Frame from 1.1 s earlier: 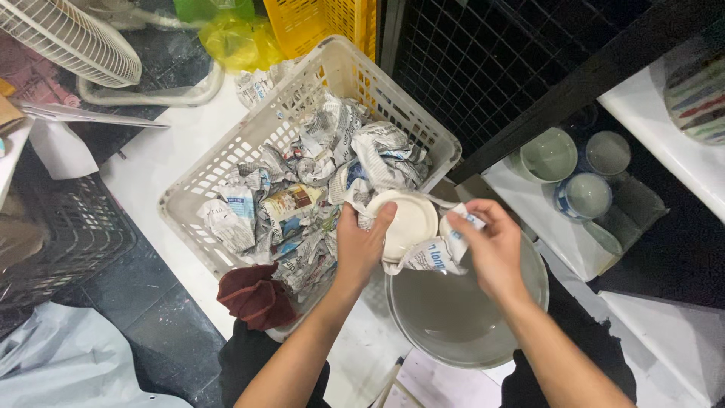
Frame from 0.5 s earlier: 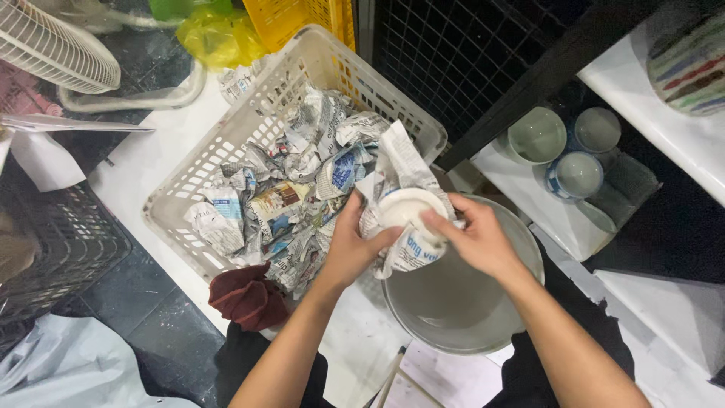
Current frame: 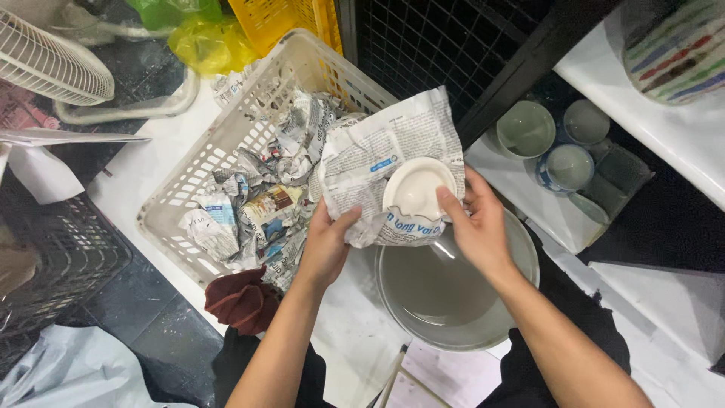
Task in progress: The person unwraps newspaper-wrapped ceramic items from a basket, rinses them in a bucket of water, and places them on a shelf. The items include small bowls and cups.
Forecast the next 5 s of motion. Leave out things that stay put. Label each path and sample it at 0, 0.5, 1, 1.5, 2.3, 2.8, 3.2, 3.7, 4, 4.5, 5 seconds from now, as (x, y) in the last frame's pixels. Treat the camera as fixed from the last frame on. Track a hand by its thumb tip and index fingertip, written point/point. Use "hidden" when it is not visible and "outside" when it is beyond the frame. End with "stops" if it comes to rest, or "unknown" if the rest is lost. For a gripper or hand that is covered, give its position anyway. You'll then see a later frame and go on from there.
cream ceramic dish with brown base: (420, 190) (415, 202) (423, 203) (491, 216) (434, 302) (440, 290) (416, 265) (471, 243) (579, 269) outside outside
newspaper sheet with blue headline: (387, 168) (388, 164) (381, 172) (383, 176) (384, 194) (373, 233) (221, 193) (215, 219) (220, 232) (191, 236) (191, 236)
left hand: (357, 209)/(353, 184) (392, 250)/(371, 186) (377, 241)/(376, 203) (366, 220)/(373, 206) (389, 231)/(394, 216) (360, 228)/(369, 221) (212, 202)/(204, 182) (227, 230)/(205, 227) (229, 220)/(190, 200) (724, 189)/(701, 209) outside
right hand: (442, 193)/(449, 165) (428, 211)/(441, 170) (446, 194)/(447, 192) (487, 190)/(471, 188) (427, 271)/(423, 274) (434, 257)/(427, 258) (420, 236)/(416, 241) (483, 227)/(477, 228) (597, 252)/(572, 251) outside (652, 342)/outside

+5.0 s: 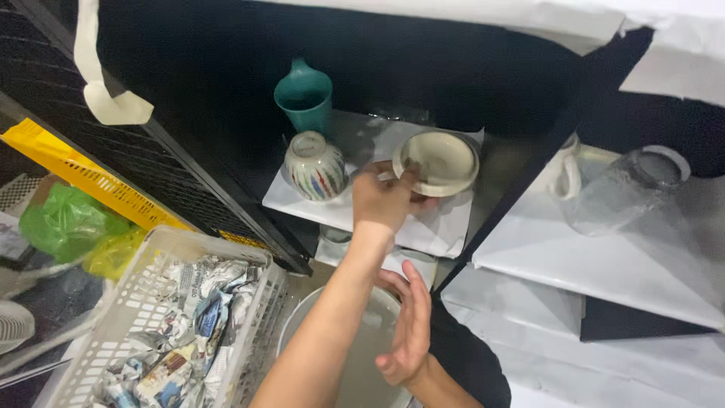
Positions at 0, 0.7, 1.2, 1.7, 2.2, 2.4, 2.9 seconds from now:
cream ceramic dish with brown base: (436, 163) (478, 157) hidden hidden hidden hidden hidden
small newspaper-wrapped bundle: (233, 275) (233, 275) (233, 275) (233, 275) (234, 272) (228, 270) (218, 256)
left hand: (414, 168)/(410, 164) (415, 214)/(418, 190) (186, 349)/(185, 336) (190, 347)/(177, 330) (202, 338)/(189, 320) (217, 342)/(210, 324) (214, 333)/(204, 320)
right hand: (380, 361)/(418, 280) (403, 339)/(447, 263) (234, 348)/(231, 314) (232, 287)/(216, 269) (246, 278)/(226, 263) (236, 275)/(220, 263) (228, 256)/(213, 239)

